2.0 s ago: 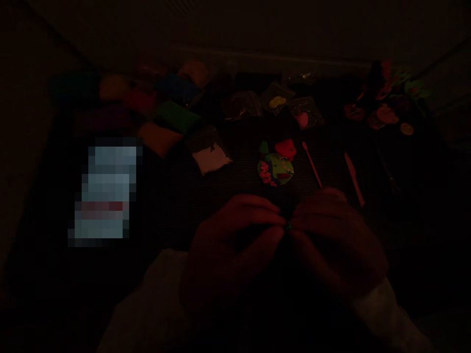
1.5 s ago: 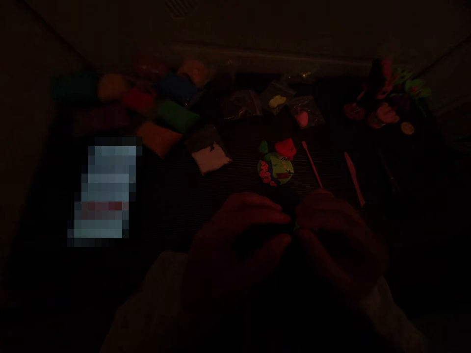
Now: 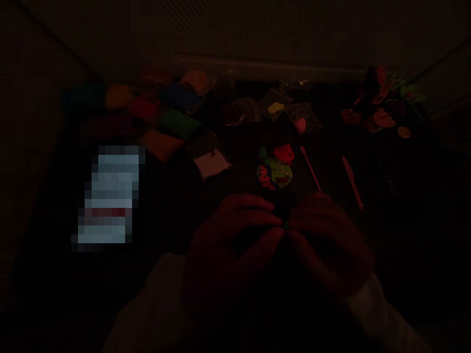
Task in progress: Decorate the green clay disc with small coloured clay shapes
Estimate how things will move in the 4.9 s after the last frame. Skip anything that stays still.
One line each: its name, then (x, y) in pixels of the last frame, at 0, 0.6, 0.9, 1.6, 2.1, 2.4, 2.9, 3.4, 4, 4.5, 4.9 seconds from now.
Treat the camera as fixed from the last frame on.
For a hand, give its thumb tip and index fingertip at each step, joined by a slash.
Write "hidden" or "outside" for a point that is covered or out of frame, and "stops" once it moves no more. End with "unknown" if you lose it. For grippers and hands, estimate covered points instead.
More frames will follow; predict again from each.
tiny green clay piece: (285, 226) (275, 189) (274, 144) (283, 154) (289, 160) (292, 164) (293, 165) (308, 146) (316, 146) (314, 145) (304, 162)
left hand: (272, 233)/(281, 227) (265, 198)/(270, 191) (268, 145)/(266, 143) (270, 138)/(271, 141) (285, 154)/(286, 151) (288, 162)/(291, 158) (286, 161)/(288, 152) (279, 195)/(257, 146) (275, 187)/(256, 137) (279, 179)/(259, 140) (301, 172)/(297, 159)
right hand: (290, 236)/(291, 225) (322, 217)/(323, 199) (331, 195)/(330, 178) (319, 186)/(315, 175) (316, 166)/(310, 151) (305, 170)/(299, 156) (303, 168)/(298, 157) (312, 154)/(310, 151) (321, 150)/(320, 148) (319, 151)/(318, 148) (310, 163)/(306, 161)

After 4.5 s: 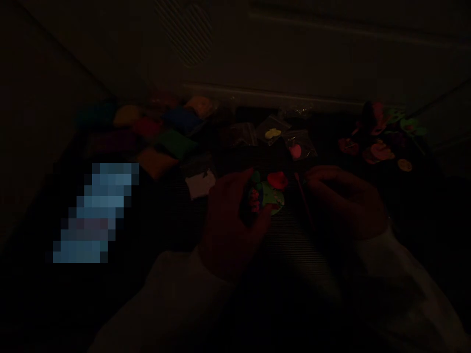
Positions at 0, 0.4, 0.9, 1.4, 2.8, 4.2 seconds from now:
tiny green clay piece: (305, 177) (293, 196) (292, 198) (291, 198) hidden hidden
left hand: (268, 209)/(250, 168) (288, 207)/(286, 192) (288, 205)/(289, 198) (285, 205)/(288, 200) (254, 197)/(242, 170) (259, 186)/(267, 174)
right hand: (310, 185)/(309, 181) (299, 198)/(296, 194) (297, 202)/(293, 197) (303, 202)/(298, 195) (305, 195)/(303, 191) (318, 180)/(317, 180)

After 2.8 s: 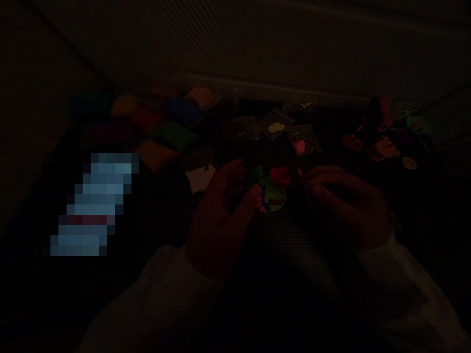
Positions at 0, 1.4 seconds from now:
left hand: (257, 191)/(245, 164) (262, 181)/(270, 169)
right hand: (310, 191)/(308, 186) (323, 175)/(323, 175)

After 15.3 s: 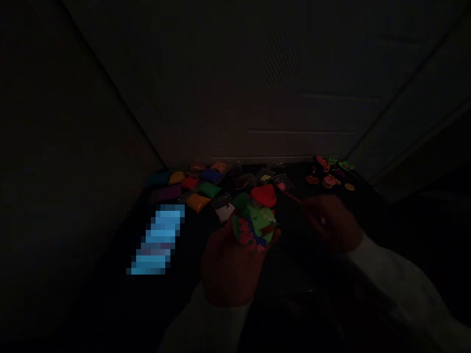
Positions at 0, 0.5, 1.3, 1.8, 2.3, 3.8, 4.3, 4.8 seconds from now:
decorated green clay disc: (255, 226) (256, 230) (261, 246) (262, 248) (259, 247) (223, 220) (222, 220) hidden
thin pink sculpting stick: (296, 199) (288, 210) (277, 224) stops
left hand: (230, 220)/(246, 206) (247, 227)/(253, 204) (267, 261)/(254, 225) (269, 260)/(261, 222) (269, 257)/(264, 220) (208, 218)/(216, 208) (204, 220)/(213, 209) unknown
right hand: (309, 216)/(303, 209) (288, 235)/(282, 227) (287, 219)/(275, 222) (281, 220)/(275, 226) (280, 221)/(277, 230) (258, 290)/(256, 282) (261, 282)/(257, 280) (261, 286)/(257, 280)

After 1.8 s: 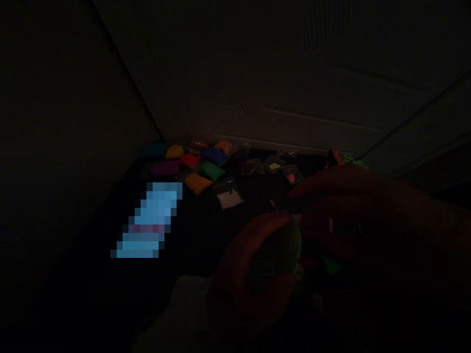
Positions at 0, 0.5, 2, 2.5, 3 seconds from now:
decorated green clay disc: (280, 253) (277, 252) (229, 210) (228, 209) hidden
left hand: (288, 269)/(281, 221) (289, 265)/(286, 221) (212, 205)/(223, 194) (207, 206)/(219, 195) unknown
right hand: (321, 228)/(306, 233) (316, 227)/(307, 238) (257, 286)/(255, 276) (261, 278)/(257, 275) (261, 282)/(257, 275)

